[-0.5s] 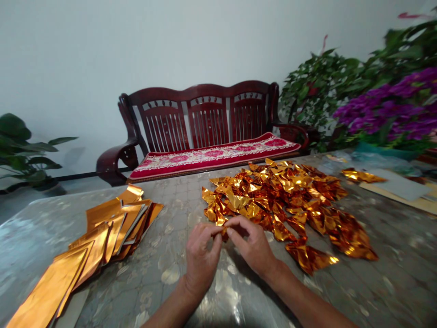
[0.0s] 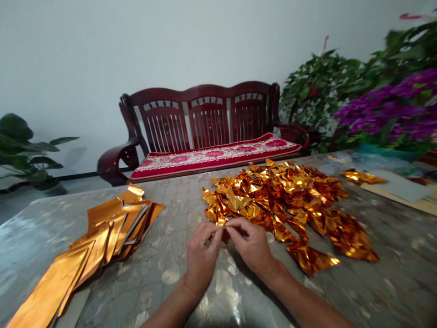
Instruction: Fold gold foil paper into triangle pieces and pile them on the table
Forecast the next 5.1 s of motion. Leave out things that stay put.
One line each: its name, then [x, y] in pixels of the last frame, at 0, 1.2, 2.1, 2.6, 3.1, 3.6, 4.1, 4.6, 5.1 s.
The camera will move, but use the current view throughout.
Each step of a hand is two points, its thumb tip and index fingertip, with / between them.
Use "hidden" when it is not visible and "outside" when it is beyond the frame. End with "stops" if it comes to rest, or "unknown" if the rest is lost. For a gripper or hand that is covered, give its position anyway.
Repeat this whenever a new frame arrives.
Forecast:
folded gold foil triangle: [225, 232] [220, 224] hidden hidden hidden hidden hidden hidden hidden
folded gold foil triangle: hidden hidden hidden hidden [282, 187] [221, 225] [219, 232] [220, 228] [223, 239]
left hand: [220, 231]/[225, 231] [210, 221]/[209, 224] [222, 239]/[226, 242] unknown
right hand: [230, 228]/[225, 228] [233, 234]/[228, 228] [280, 199]/[275, 189] [302, 184]/[295, 179] [284, 185]/[282, 189] [229, 224]/[221, 223] [224, 227]/[219, 228] [224, 226]/[220, 223] [228, 226]/[229, 233]

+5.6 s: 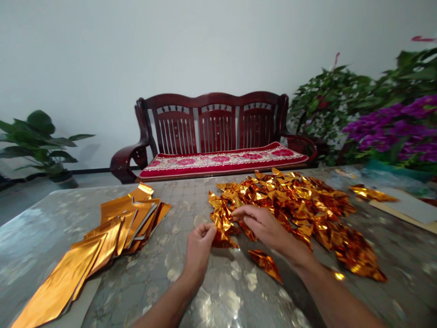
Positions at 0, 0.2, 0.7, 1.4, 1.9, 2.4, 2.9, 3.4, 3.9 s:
folded gold foil triangle: [223, 235] [220, 231] [219, 230] [222, 227] [222, 224] stops
left hand: [218, 227]/[219, 232] [213, 222]/[212, 228] [212, 220]/[212, 224] [231, 233]/[227, 239] [229, 234]/[225, 236] [227, 233]/[223, 238] [227, 232]/[223, 238] [228, 233]/[227, 239] [227, 233]/[227, 238]
right hand: [245, 221]/[231, 220] [243, 239]/[231, 229] [235, 233]/[231, 239] [234, 235]/[228, 241] [233, 235]/[228, 240] [231, 236]/[227, 241] [230, 234]/[228, 239] [230, 236]/[228, 221] [232, 236]/[225, 225]

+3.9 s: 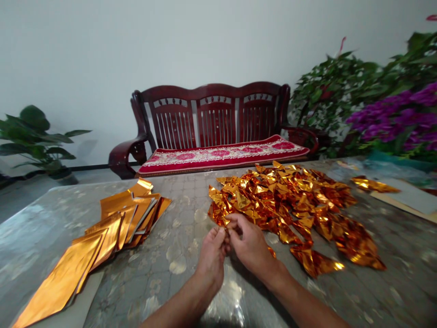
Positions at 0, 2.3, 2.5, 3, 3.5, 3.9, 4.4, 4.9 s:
folded gold foil triangle: hidden [271, 187] [242, 215] [225, 225] [227, 229] [227, 229] [224, 227] [220, 226]
left hand: [228, 226]/[228, 231] [232, 232]/[233, 230] [222, 221]/[225, 217] [223, 219]/[226, 219] [226, 227]/[229, 227] [226, 230]/[230, 234] [220, 215]/[218, 223] [216, 212]/[214, 217]
right hand: [233, 229]/[226, 218] [279, 178]/[276, 183] [253, 206]/[252, 212] [230, 219]/[229, 225] [232, 222]/[229, 225] [234, 225]/[234, 231] [244, 216]/[233, 213] [234, 228]/[229, 229]

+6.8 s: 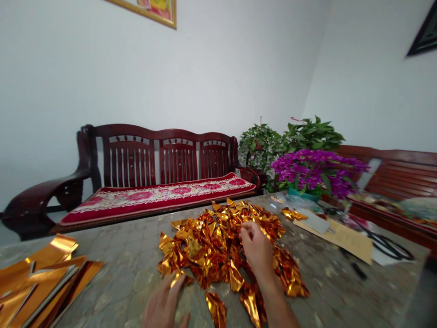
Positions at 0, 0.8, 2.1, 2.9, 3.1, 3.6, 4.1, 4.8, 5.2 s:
folded gold foil triangle: hidden hidden hidden hidden hidden [265, 239] [196, 271] [179, 285] [175, 292]
folded gold foil triangle: [216, 308] [220, 306] [233, 297] stops
left hand: [179, 307]/[184, 278] [203, 284]/[196, 248] outside/[200, 317] outside/[198, 317] outside/[197, 319] [190, 327]/[197, 320] [179, 279]/[187, 273] [173, 282]/[178, 282] [173, 287]/[174, 293]
right hand: [244, 228]/[241, 227] [229, 297]/[217, 298] [291, 255]/[287, 249] [267, 234]/[262, 237] [269, 234]/[262, 233] [267, 231]/[261, 231] [208, 263]/[200, 266] [185, 272]/[175, 274] [179, 280]/[178, 288]

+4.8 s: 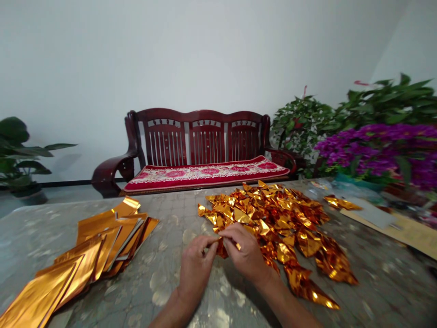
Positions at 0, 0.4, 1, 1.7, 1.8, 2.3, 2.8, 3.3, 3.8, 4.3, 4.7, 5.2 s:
folded gold foil triangle: [223, 246] [219, 251] [220, 249] [214, 238] [214, 237] [210, 239] [209, 239] [241, 239] hidden hidden hidden hidden
left hand: [216, 243]/[220, 244] [216, 247]/[218, 252] [215, 244]/[214, 249] [223, 244]/[213, 230] [223, 244]/[213, 231] [219, 246]/[210, 239] [218, 246]/[208, 242] [221, 248]/[212, 234] [132, 231]/[132, 223] [106, 243]/[104, 243] [109, 237]/[109, 238] [106, 236]/[107, 236]
right hand: [227, 237]/[219, 237] [222, 243]/[221, 248] [234, 239]/[221, 239] [227, 238]/[225, 242] [226, 240]/[224, 243] [224, 245]/[219, 247] [225, 249]/[217, 244] [248, 227]/[245, 226] [243, 231]/[240, 227] [219, 254]/[216, 255] stops

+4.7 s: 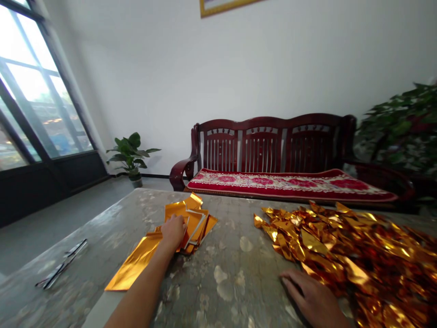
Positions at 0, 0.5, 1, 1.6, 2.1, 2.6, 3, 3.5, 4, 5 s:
flat gold foil sheet: hidden hidden hidden [198, 222] [196, 223] [196, 223] [196, 222] [205, 222] [254, 266] [261, 260]
left hand: [184, 223]/[183, 224] [182, 222]/[181, 221] [183, 220]/[182, 222] [196, 218]/[194, 218] [197, 220]/[193, 218] [197, 218]/[192, 216] [198, 218]/[193, 215] [213, 218]/[211, 223] [256, 288]/[253, 290] [255, 277]/[251, 286]
right hand: [284, 278]/[279, 279] [284, 278]/[279, 280] [284, 278]/[278, 279] [284, 278]/[279, 281] [284, 278]/[279, 282] [284, 278]/[279, 283] [285, 278]/[279, 282] [286, 277]/[278, 265] [277, 281]/[270, 281] [277, 282]/[278, 289]

